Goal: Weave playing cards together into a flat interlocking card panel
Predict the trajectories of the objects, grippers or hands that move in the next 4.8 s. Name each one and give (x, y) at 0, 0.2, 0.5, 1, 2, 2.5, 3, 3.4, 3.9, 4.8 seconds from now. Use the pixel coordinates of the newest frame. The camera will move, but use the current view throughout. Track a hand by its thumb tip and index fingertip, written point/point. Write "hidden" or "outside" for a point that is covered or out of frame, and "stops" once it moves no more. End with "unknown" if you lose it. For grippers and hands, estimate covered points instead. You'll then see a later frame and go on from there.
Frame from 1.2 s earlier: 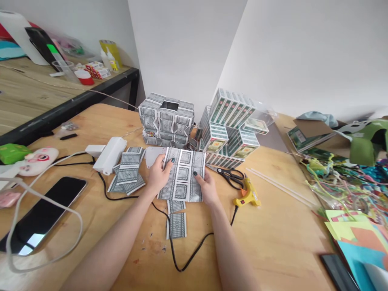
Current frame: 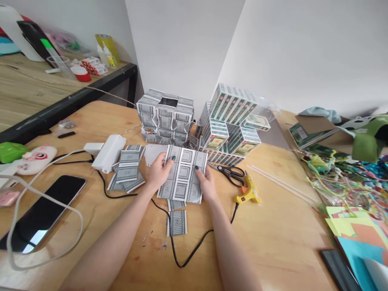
left hand: (174, 161)/(173, 159) (175, 162)/(175, 163) (171, 159)/(171, 150) (172, 161)/(174, 156) (176, 163)/(176, 163) (176, 161)/(174, 164) (177, 163)/(176, 156) (178, 163)/(175, 155) (182, 166)/(184, 163) (171, 157)/(171, 159)
right hand: (199, 169)/(199, 161) (204, 166)/(210, 157) (202, 167)/(208, 156) (199, 168)/(206, 157) (196, 169)/(203, 158) (196, 168)/(202, 157) (195, 170)/(194, 167) (193, 171)/(192, 166) (199, 168)/(197, 163) (193, 171)/(191, 167)

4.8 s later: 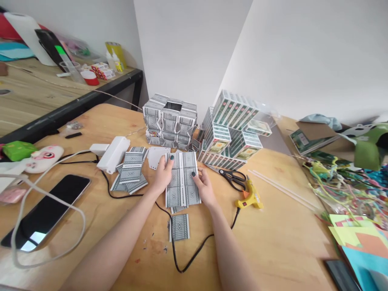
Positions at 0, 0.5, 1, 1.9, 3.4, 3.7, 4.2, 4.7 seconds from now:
woven playing card panel: (183, 179) (184, 175) (184, 176) (184, 172) (179, 181) (182, 190) (183, 195) (184, 197)
left hand: (174, 159)/(174, 162) (180, 167)/(178, 161) (179, 168)/(176, 160) (160, 156)/(168, 155) (162, 154)/(175, 156) (180, 173)/(187, 160) (186, 170)/(188, 167) (187, 170)/(187, 167)
right hand: (195, 174)/(193, 170) (195, 173)/(196, 169) (195, 174)/(196, 168) (205, 171)/(203, 169) (198, 177)/(199, 173) (200, 174)/(204, 171) (197, 173)/(198, 170) (198, 173)/(199, 170)

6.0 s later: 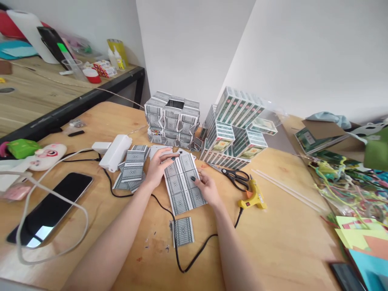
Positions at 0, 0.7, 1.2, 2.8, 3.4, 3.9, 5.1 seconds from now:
woven playing card panel: (185, 184) (187, 185) (189, 187) (175, 185) (188, 173) (190, 175) (188, 178)
left hand: (176, 160)/(174, 152) (176, 159)/(178, 155) (182, 166)/(182, 157) (180, 166)/(182, 163) (175, 158)/(178, 161) (179, 161)/(180, 166) (185, 171)/(185, 166)
right hand: (193, 178)/(191, 170) (196, 176)/(193, 172) (199, 172)/(199, 164) (195, 181)/(193, 172) (202, 173)/(201, 170) (201, 173)/(199, 172) (199, 179)/(197, 174)

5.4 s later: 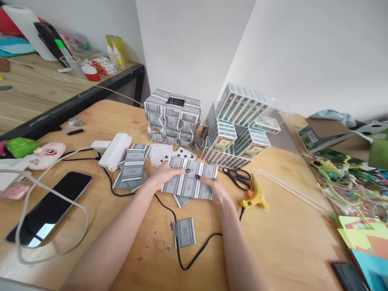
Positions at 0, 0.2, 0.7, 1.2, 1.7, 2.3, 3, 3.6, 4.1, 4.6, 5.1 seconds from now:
left hand: (188, 171)/(186, 167) (187, 170)/(185, 167) (188, 174)/(184, 169) (189, 173)/(186, 167) (181, 161)/(183, 162) (187, 172)/(184, 165) (185, 169)/(182, 165) (186, 171)/(183, 162) (188, 172)/(183, 162) (183, 168)/(184, 164) (186, 172)/(185, 165)
right hand: (198, 178)/(197, 173) (203, 174)/(201, 172) (204, 172)/(201, 171) (202, 173)/(201, 171) (207, 171)/(205, 168) (198, 176)/(198, 171) (202, 174)/(199, 171) (200, 176)/(199, 171) (198, 176)/(198, 170) (207, 176)/(203, 175) (205, 176)/(201, 174)

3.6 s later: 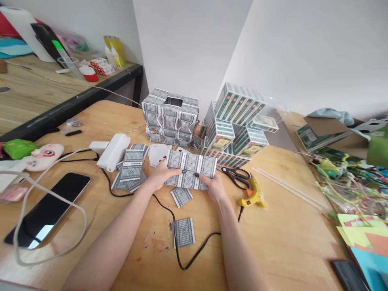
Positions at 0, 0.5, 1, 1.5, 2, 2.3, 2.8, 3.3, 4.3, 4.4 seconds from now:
woven playing card panel: (190, 171) (190, 171) (191, 172) (189, 178) (187, 180) (187, 178) (183, 179) (184, 180) (186, 183) (186, 183)
left hand: (184, 171)/(181, 162) (186, 172)/(182, 162) (181, 168)/(183, 164) (184, 172)/(183, 165) (184, 172)/(183, 165) (182, 169)/(183, 165) (157, 195)/(171, 171) (168, 192)/(172, 159) (175, 198)/(185, 166) (177, 198)/(185, 165)
right hand: (198, 176)/(198, 171) (196, 176)/(196, 170) (205, 176)/(202, 174) (203, 176)/(199, 174) (197, 176)/(196, 173) (201, 179)/(198, 177) (218, 202)/(217, 179) (196, 197)/(207, 166) (193, 204)/(198, 177) (192, 203)/(197, 175)

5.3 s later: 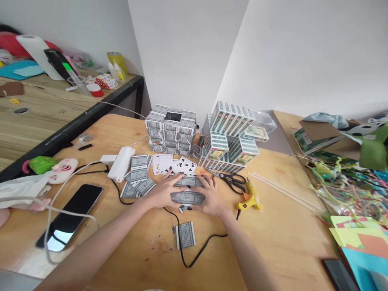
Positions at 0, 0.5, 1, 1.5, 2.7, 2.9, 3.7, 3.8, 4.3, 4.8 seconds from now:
woven playing card panel: (187, 190) (191, 191) (190, 189) (190, 189) (184, 188) (184, 187) (185, 188) (186, 189) (190, 192) (194, 179)
left hand: (180, 205)/(188, 190) (187, 209)/(193, 184) (193, 207)/(198, 185) (192, 206)/(198, 186) (170, 202)/(175, 177) (169, 201)/(175, 179) (171, 197)/(174, 175) (171, 186)/(172, 172) (174, 183)/(174, 178) (180, 172)/(183, 166)
right hand: (191, 209)/(190, 191) (202, 208)/(203, 180) (201, 209)/(200, 191) (201, 207)/(200, 192) (189, 206)/(192, 180) (189, 205)/(192, 181) (192, 204)/(197, 179) (199, 195)/(205, 177) (212, 192)/(211, 187) (209, 183)/(210, 173)

